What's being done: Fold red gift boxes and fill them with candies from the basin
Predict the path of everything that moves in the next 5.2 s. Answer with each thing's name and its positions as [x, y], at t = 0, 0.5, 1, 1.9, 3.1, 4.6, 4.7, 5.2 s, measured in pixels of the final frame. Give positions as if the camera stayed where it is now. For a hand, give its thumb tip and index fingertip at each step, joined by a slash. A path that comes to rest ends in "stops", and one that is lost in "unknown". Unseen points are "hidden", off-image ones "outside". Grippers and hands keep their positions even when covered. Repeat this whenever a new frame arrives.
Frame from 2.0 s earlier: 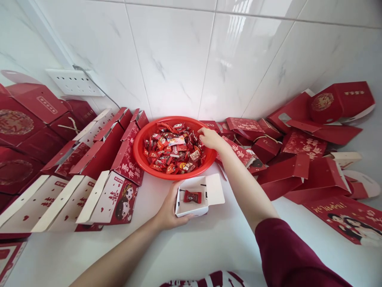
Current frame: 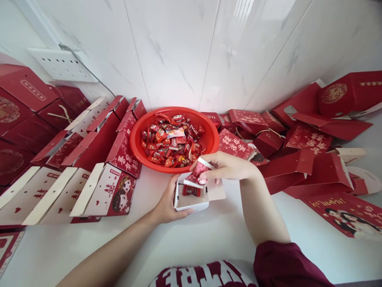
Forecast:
red and white candy packet: [198, 173] [190, 199] stops
right hand: [199, 176]/[195, 174] [197, 203]/[193, 201] [198, 153]/[191, 156] [190, 126]/[191, 126] [193, 151]/[193, 148] unknown

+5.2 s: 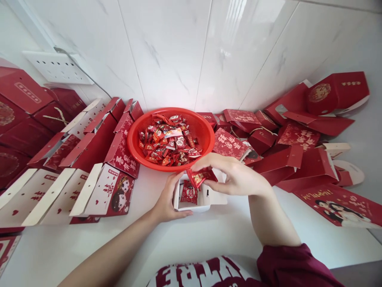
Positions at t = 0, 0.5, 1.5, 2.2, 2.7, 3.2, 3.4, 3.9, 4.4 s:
red candy packet with gold print: [201, 176] [196, 189] stops
small orange-red candy: hidden hidden hidden hidden hidden hidden [186, 153] [201, 172] [195, 200]
left hand: [192, 214]/[183, 174] [194, 219]/[184, 179] [192, 215]/[188, 183] [191, 214]/[187, 182] [190, 215]/[188, 181] [191, 214]/[188, 181] [191, 215]/[188, 182] [192, 214]/[189, 181] [163, 195]/[172, 181]
right hand: [206, 181]/[193, 174] [213, 182]/[205, 184] [188, 198]/[185, 195] [191, 137]/[188, 131] [190, 150]/[190, 146] [191, 160]/[186, 157] [191, 156]/[186, 157] [202, 175]/[193, 172] [232, 186]/[231, 182]

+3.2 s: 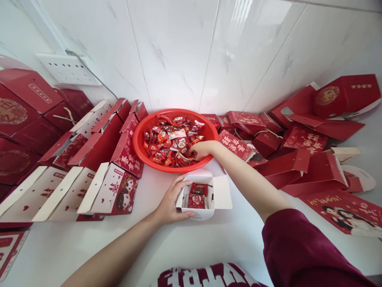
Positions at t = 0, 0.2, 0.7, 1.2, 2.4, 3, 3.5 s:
red gift box with white panel and red cord: [198, 197] [197, 197] [199, 199] [203, 200] [205, 203] [205, 208] [182, 211]
small orange-red candy: hidden [189, 154] [206, 173] [199, 201] hidden hidden hidden
left hand: [194, 216]/[192, 182] [194, 216]/[192, 182] [195, 215]/[193, 182] [167, 195]/[176, 182] [199, 226]/[190, 191] [193, 224]/[207, 211] [196, 231]/[198, 205]
right hand: [195, 161]/[189, 158] [195, 157]/[190, 158] [206, 177]/[198, 173] [237, 188]/[236, 185] [217, 208]/[215, 181] [215, 213]/[213, 187] [207, 242]/[200, 226]

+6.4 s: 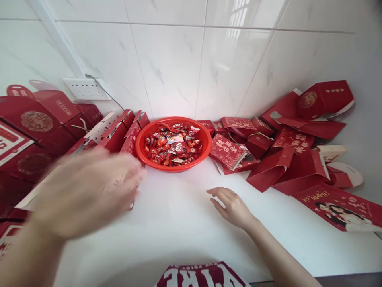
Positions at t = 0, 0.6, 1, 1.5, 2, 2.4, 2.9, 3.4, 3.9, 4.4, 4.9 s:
red gift box with beige rope handle: [258, 144] [258, 144] [258, 144] [258, 144] [259, 135] [237, 135] [193, 179] [193, 188] [197, 196] [198, 194] [201, 199]
right hand: [215, 200]/[209, 194] [278, 162]/[302, 157] [268, 166]/[289, 152] [259, 135]/[260, 131] [257, 138]/[260, 118] [244, 147]/[248, 112] [212, 190]/[203, 176] [208, 198]/[202, 194] [209, 193]/[200, 193] [205, 188]/[197, 189] [204, 181]/[196, 181]

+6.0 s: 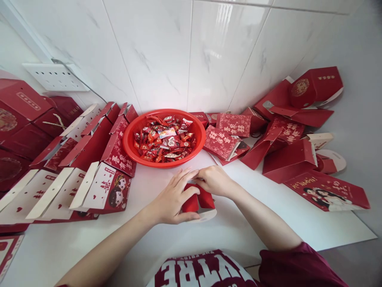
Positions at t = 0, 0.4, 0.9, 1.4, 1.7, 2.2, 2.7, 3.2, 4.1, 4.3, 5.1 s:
red gift box with beige rope handle: [198, 200] [200, 197] [200, 197] [196, 188] [196, 188] [194, 189] [194, 191] [194, 191] [191, 190] [191, 189] [187, 186]
left hand: [199, 217]/[198, 194] [184, 197]/[188, 189] [191, 201]/[193, 194] [185, 192]/[188, 188] [183, 190]/[187, 185] [180, 190]/[186, 183] [182, 191]/[189, 185] [181, 190]/[187, 182] [188, 214]/[188, 176] [191, 209]/[183, 172] [188, 209]/[175, 166]
right hand: [196, 179]/[195, 182] [195, 178]/[192, 180] [193, 181]/[191, 179] [199, 188]/[199, 183] [214, 172]/[218, 175] [206, 176]/[210, 182] [201, 180]/[210, 188] [198, 181]/[209, 188] [193, 205]/[194, 206] [192, 206]/[188, 189] [190, 204]/[199, 166]

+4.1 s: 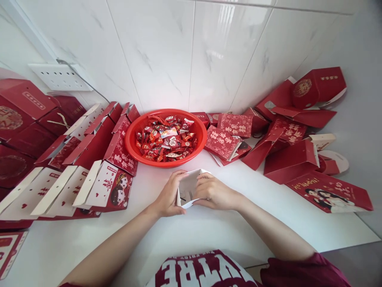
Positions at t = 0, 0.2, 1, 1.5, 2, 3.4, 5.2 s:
dark red candy packet with white emblem: [174, 142] [174, 142] [174, 142] [174, 142] [174, 142] [176, 148] [182, 194]
left hand: [189, 213]/[189, 175] [192, 208]/[184, 171] [189, 208]/[177, 166] [189, 208]/[180, 167] [187, 202]/[181, 173] [188, 204]/[182, 174] [187, 205]/[183, 174]
right hand: [194, 205]/[195, 205] [193, 205]/[189, 188] [191, 203]/[200, 165] [191, 206]/[202, 165] [188, 204]/[200, 165] [182, 138]/[174, 137] [185, 188]/[183, 191]

